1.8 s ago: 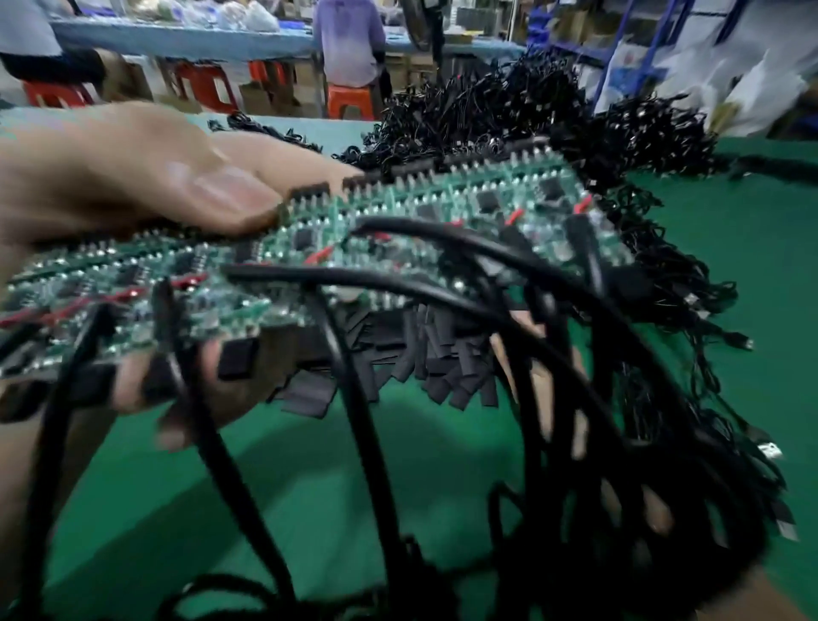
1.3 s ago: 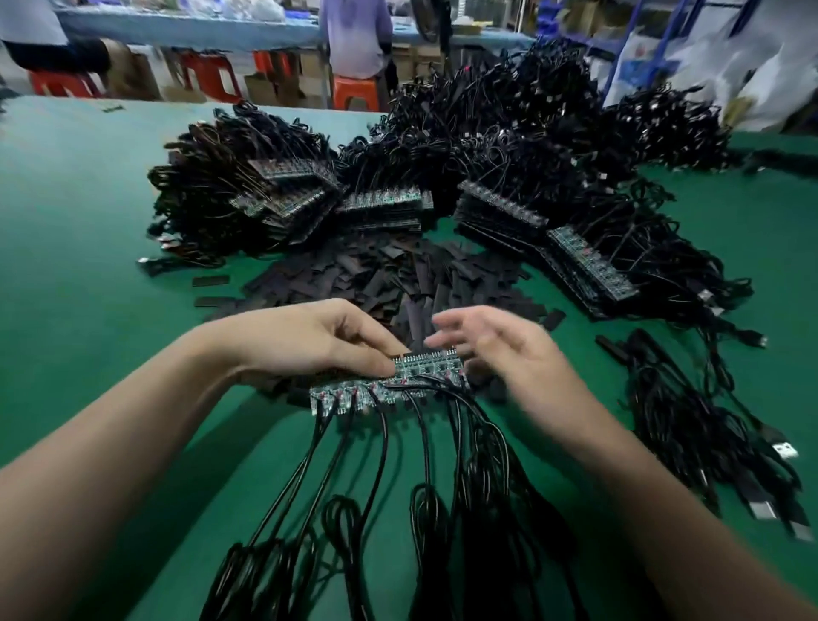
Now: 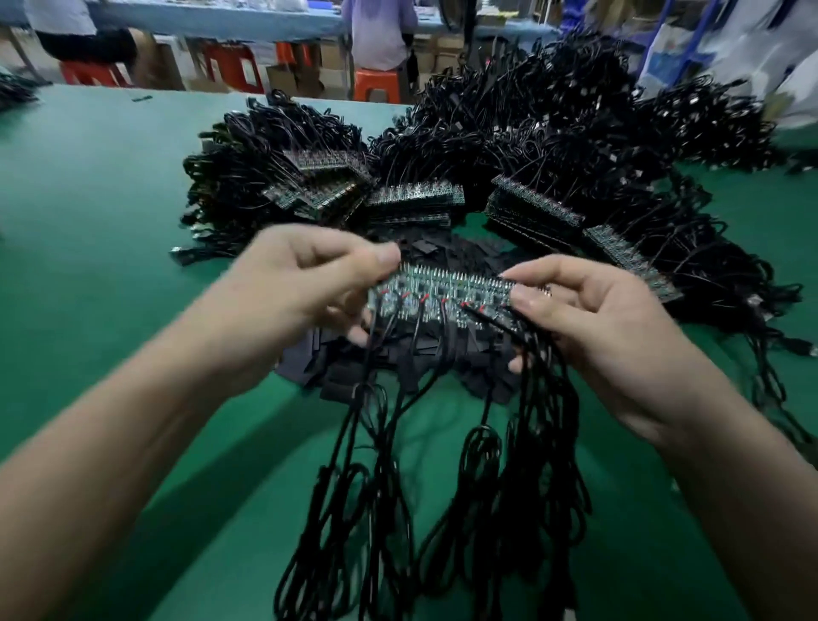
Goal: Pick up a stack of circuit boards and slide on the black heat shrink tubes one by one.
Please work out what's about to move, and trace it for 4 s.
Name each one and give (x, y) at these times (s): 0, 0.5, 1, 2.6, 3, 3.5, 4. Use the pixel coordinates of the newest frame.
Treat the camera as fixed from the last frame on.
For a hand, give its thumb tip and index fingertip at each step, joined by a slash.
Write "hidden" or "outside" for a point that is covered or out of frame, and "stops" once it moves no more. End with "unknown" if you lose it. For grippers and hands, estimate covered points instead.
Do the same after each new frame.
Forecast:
green circuit board panel with black cables: (454, 297) (449, 352) (456, 357) (456, 368) stops
small circuit board with black USB cable: (381, 296) (415, 353) (414, 357) (529, 262) (466, 332) (452, 335) (437, 345)
left hand: (399, 249)/(386, 291) (429, 331)/(426, 342) (426, 332)/(429, 352) (387, 356)/(386, 330) (379, 341)/(377, 337) (366, 315)/(375, 308) (338, 289)/(344, 285)
right hand: (507, 296)/(497, 286) (444, 335)/(437, 328) (433, 347)/(434, 353) (536, 273)/(519, 313) (472, 350)/(469, 381) (464, 346)/(448, 371) (446, 357)/(437, 388)

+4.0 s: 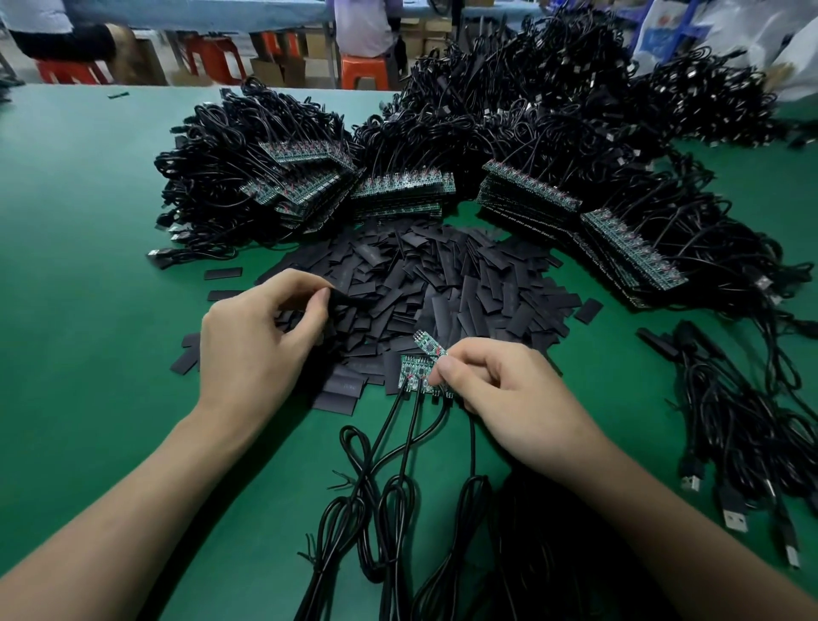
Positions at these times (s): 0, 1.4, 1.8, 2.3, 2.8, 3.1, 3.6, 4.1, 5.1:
small circuit board with black USB cable: (429, 344) (459, 332) (442, 372) (441, 388) (438, 377) (435, 379) (435, 384) (436, 351) (473, 336)
black heat shrink tube: (345, 300) (397, 347) (404, 361) (412, 386) (416, 375) (418, 378) (419, 381) (432, 346) (469, 332)
left hand: (322, 289)/(329, 285) (410, 354)/(409, 336) (419, 372)/(420, 345) (425, 402)/(430, 369) (431, 385)/(429, 357) (437, 387)/(439, 364) (433, 391)/(437, 368) (449, 380)/(420, 320) (440, 371)/(425, 314)
right hand: (439, 357)/(431, 391) (471, 348)/(481, 385) (454, 380)/(484, 411) (449, 396)/(477, 429) (454, 375)/(451, 399) (445, 377)/(450, 407) (447, 384)/(450, 407) (451, 366)/(446, 393) (492, 343)/(484, 360)

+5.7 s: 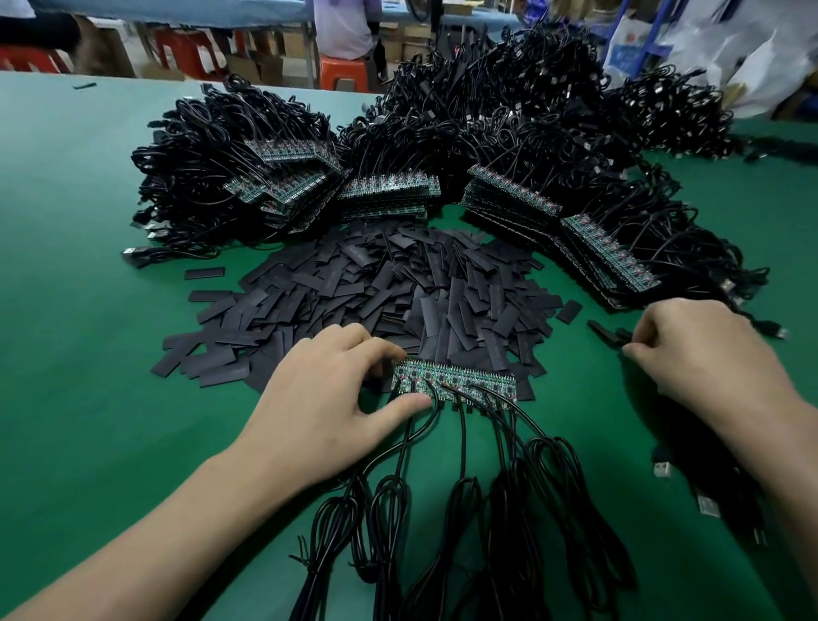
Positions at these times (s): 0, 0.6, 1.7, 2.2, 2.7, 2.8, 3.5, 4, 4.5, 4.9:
green circuit board panel with black cables: (456, 382) (450, 360) (457, 364) (456, 384) stops
small circuit board with black USB cable: (608, 335) (585, 333) stops
small circuit board with black USB cable: (401, 378) (410, 358) (397, 326) (438, 296) (570, 219) (512, 272) (434, 327) (439, 342) (430, 365) (430, 373)
black heat shrink tube: (606, 334) (583, 332) stops
black heat shrink tube: hidden hidden hidden hidden hidden hidden (407, 357) (392, 345) (398, 357) (399, 371)
left hand: (437, 396)/(410, 354) (432, 398)/(416, 339) (394, 329)/(404, 326) (388, 315)/(397, 302) (401, 386)/(403, 338) (389, 371)/(405, 325) (418, 373)/(418, 335) (393, 355)/(402, 330) (400, 368)/(409, 341) (401, 375)/(411, 354)
right hand: (629, 349)/(645, 360) (423, 350)/(426, 347) (412, 347)/(420, 355) (420, 320)/(408, 344) (588, 225)/(562, 255) (517, 289)/(499, 321) (433, 342)/(436, 365) (449, 348)/(452, 382) (439, 365)/(451, 396) (433, 375)/(452, 408)

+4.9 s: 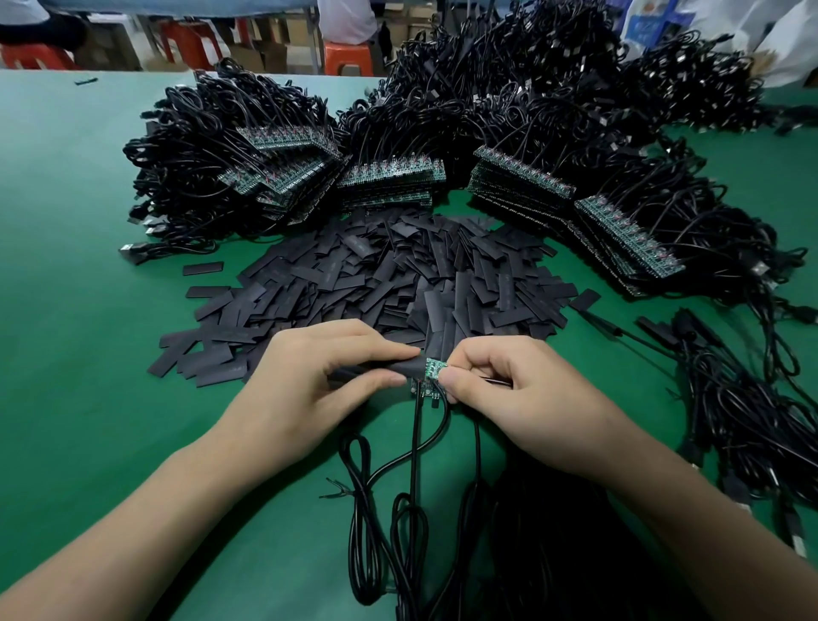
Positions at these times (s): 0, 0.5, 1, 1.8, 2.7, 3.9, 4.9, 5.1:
green circuit board panel with black cables: (432, 389) (432, 389) (432, 389) (432, 389) (432, 389) (432, 389) (452, 360) (461, 348)
small circuit board with black USB cable: (433, 370) (427, 382) (422, 376) (426, 371) (423, 345) (588, 321) (617, 319) (617, 319)
small circuit board with black USB cable: (417, 380) (417, 380) (417, 380) (417, 380) (417, 380) (417, 380) (420, 351) (417, 343)
black heat shrink tube: (400, 368) (405, 380) (406, 374) (409, 370) (418, 338) (582, 318) (615, 317) (615, 317)
left hand: (402, 373)/(413, 350) (419, 391)/(427, 363) (424, 384)/(428, 360) (421, 377)/(427, 347) (426, 373)/(412, 304) (428, 383)/(428, 379) (427, 383)/(409, 389) (430, 355)/(411, 362)
right hand: (437, 372)/(458, 406) (422, 390)/(440, 418) (437, 373)/(430, 393) (436, 371)/(439, 396) (440, 364)/(426, 380) (588, 325)/(625, 324) (434, 342)/(437, 346) (440, 338)/(443, 349)

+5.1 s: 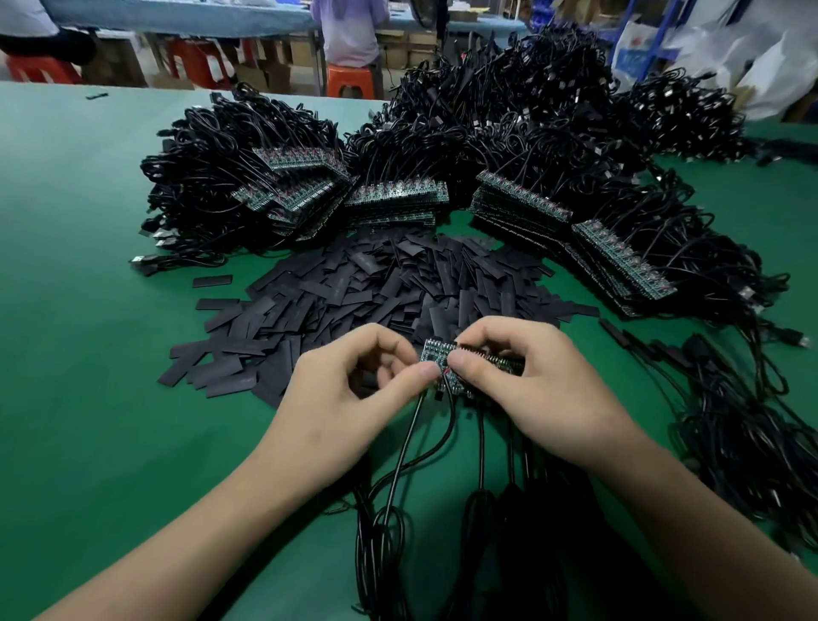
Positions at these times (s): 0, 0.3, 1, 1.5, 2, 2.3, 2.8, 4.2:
green circuit board panel with black cables: (470, 364) (465, 373) (463, 418) stops
small circuit board with black USB cable: (429, 359) (423, 367) (415, 345) (471, 337) (578, 278) (577, 223) (418, 349) (441, 402)
black heat shrink tube: hidden hidden hidden hidden hidden (380, 376) (405, 376) (411, 397)
left hand: (439, 370)/(419, 376) (427, 376)/(431, 385) (417, 362)/(413, 369) (370, 381)/(367, 387) (376, 421)/(363, 409) (388, 366)/(382, 362) (407, 360)/(407, 350) (427, 408)/(431, 382)
right hand: (446, 354)/(449, 364) (430, 365)/(436, 369) (419, 375)/(413, 370) (474, 361)/(463, 385) (550, 304)/(541, 318) (582, 246)/(571, 281) (420, 370)/(412, 382) (444, 403)/(464, 424)

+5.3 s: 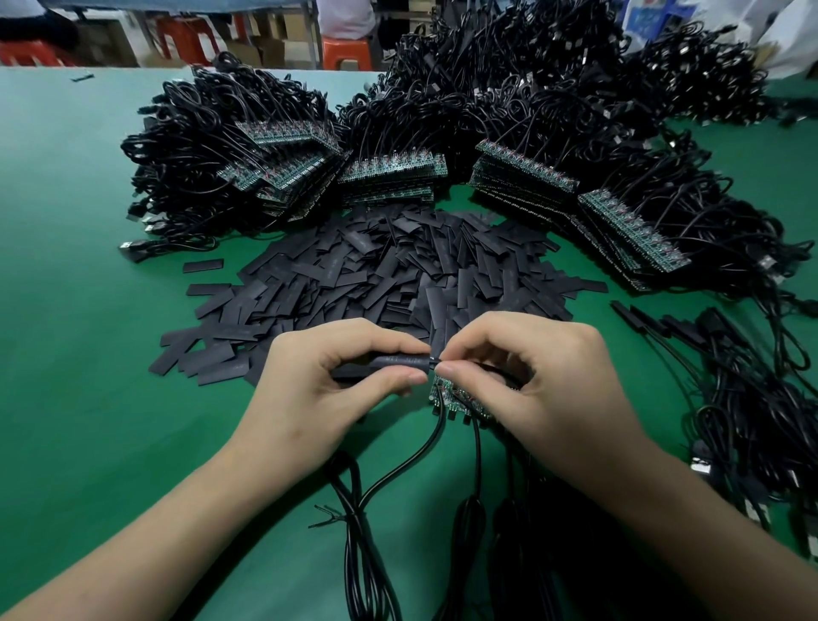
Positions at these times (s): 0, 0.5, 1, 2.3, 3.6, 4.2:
green circuit board panel with black cables: (460, 399) (460, 399) (460, 399) (460, 399) (472, 373) (465, 380)
small circuit board with black USB cable: (414, 364) (413, 363) (413, 350) (418, 329) (635, 311) (635, 311)
black heat shrink tube: (400, 362) (400, 361) (401, 346) (413, 324) (631, 309) (631, 309)
left hand: (421, 377)/(425, 350) (419, 377)/(425, 351) (427, 365)/(411, 318) (419, 362)/(401, 291) (421, 396)/(423, 336) (429, 380)/(426, 389)
right hand: (443, 364)/(451, 367) (441, 366)/(443, 366) (441, 366)/(440, 365) (450, 361)/(429, 341) (446, 367)/(452, 361) (429, 378)/(432, 378)

